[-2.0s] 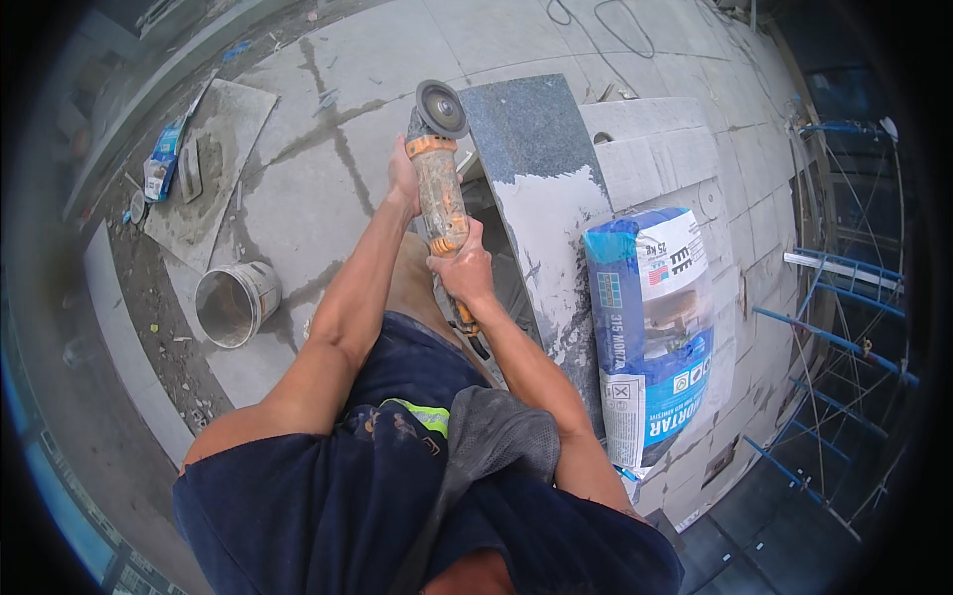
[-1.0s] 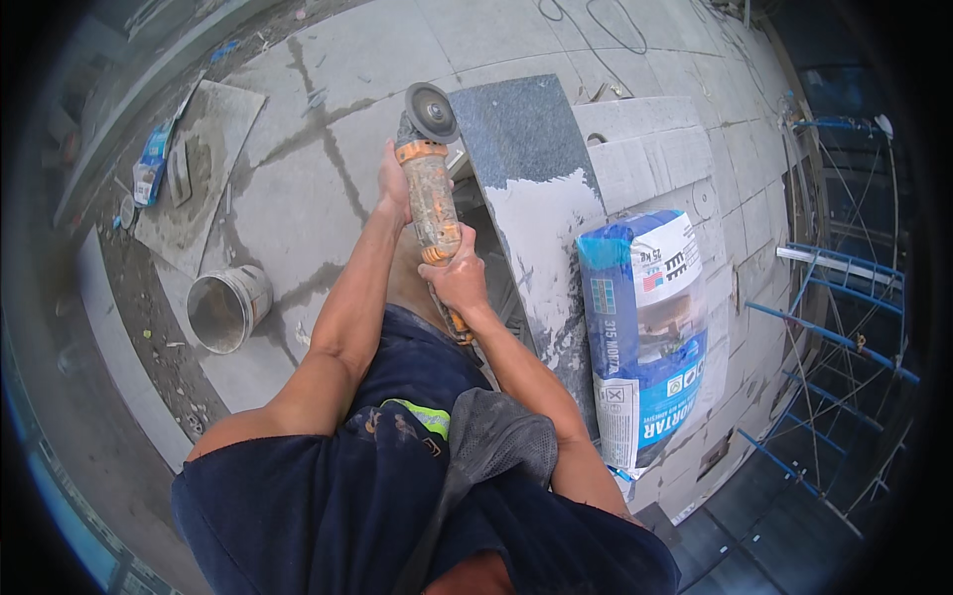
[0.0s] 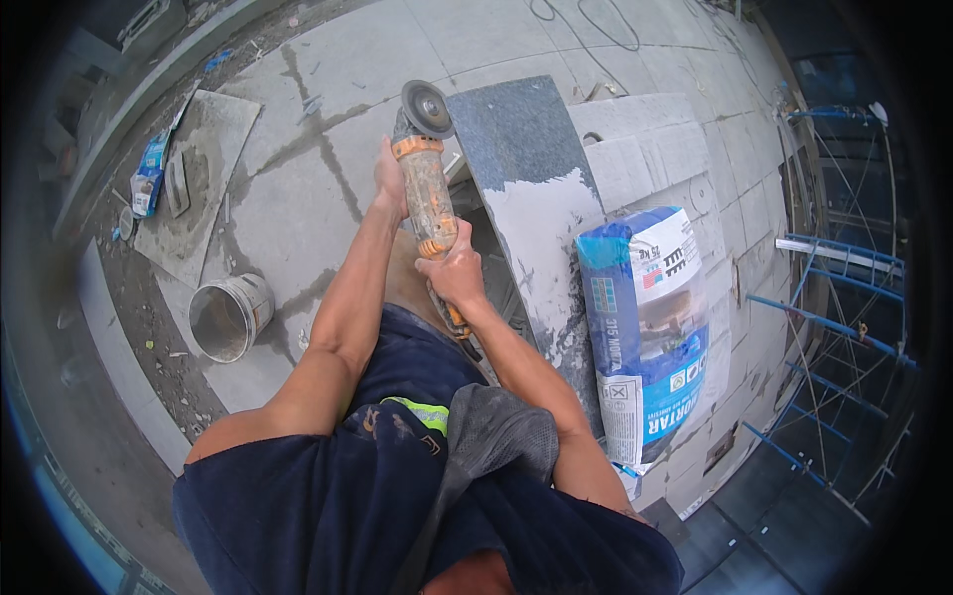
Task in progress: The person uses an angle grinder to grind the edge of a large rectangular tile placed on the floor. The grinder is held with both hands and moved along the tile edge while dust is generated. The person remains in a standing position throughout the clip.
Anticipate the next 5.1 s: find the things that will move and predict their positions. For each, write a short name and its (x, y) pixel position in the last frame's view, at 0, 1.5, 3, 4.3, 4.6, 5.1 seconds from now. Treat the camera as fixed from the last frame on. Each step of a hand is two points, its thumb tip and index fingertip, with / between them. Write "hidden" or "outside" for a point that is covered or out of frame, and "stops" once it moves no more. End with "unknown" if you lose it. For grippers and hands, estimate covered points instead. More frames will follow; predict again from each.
dusty orange angle grinder: (427, 187) (428, 194) (429, 204) stops
left hand: (383, 137)/(436, 148) (382, 145)/(436, 156) (382, 153)/(438, 166) stops
right hand: (420, 262)/(454, 221) (422, 268)/(453, 229) (422, 279)/(454, 239) stops

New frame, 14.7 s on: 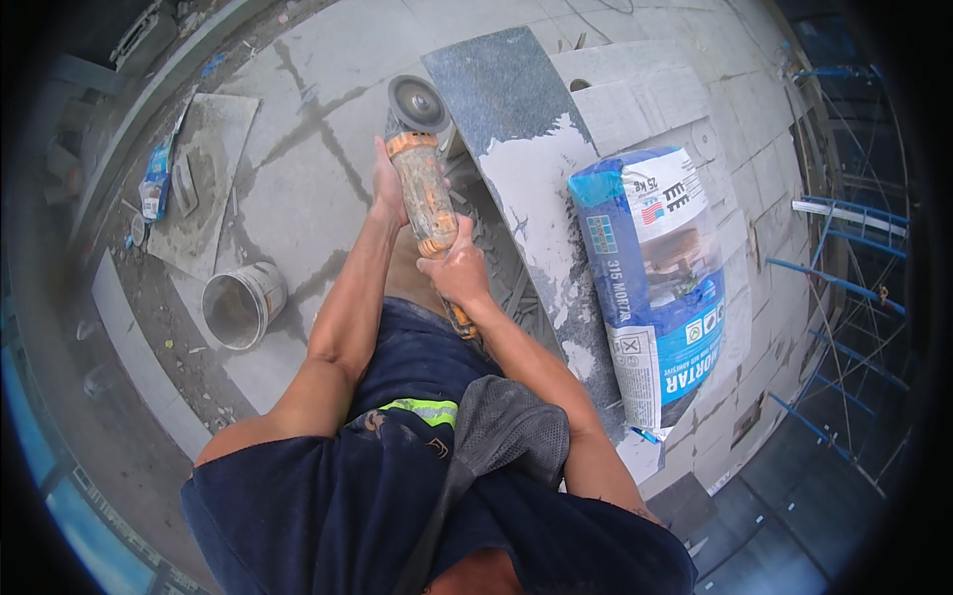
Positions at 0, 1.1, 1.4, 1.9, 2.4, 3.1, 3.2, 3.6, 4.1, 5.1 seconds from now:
dusty orange angle grinder: (426, 183) (425, 179) (423, 185) (419, 170) (418, 164) (424, 188) (424, 188) (421, 174) (422, 165) (427, 189)
left hand: (372, 140)/(433, 146) (372, 136)/(433, 143) (372, 141)/(433, 148) (371, 128)/(428, 135) (372, 121)/(428, 128) (373, 141)/(433, 150) (374, 141)/(432, 150) (372, 129)/(430, 138) (375, 122)/(432, 131) (375, 144)/(435, 152)
right hand: (423, 260)/(451, 219) (421, 257)/(452, 210) (419, 263)/(452, 218) (415, 248)/(445, 205) (415, 238)/(443, 199) (416, 267)/(446, 226) (417, 266)/(446, 226) (416, 249)/(445, 210) (418, 239)/(444, 200) (424, 267)/(453, 226)

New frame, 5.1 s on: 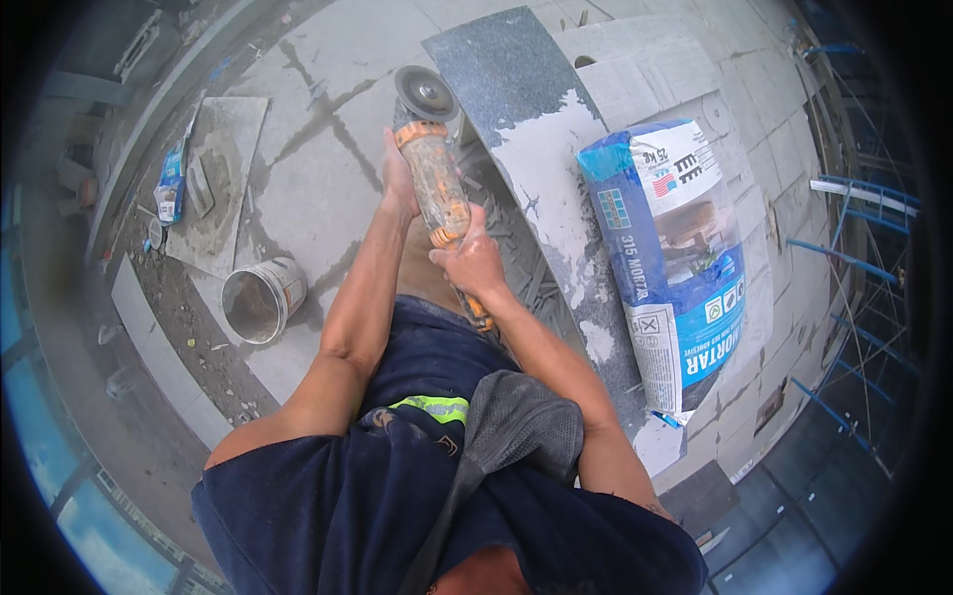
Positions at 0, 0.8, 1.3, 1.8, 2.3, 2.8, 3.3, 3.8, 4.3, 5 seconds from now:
right hand: (436, 250)/(464, 208) (433, 238)/(462, 182) (440, 248)/(469, 187) (440, 250)/(470, 190) (436, 243)/(466, 184) (439, 253)/(466, 193) (439, 249)/(468, 188) (434, 236)/(461, 179) (436, 247)/(466, 187) (438, 245)/(463, 186)

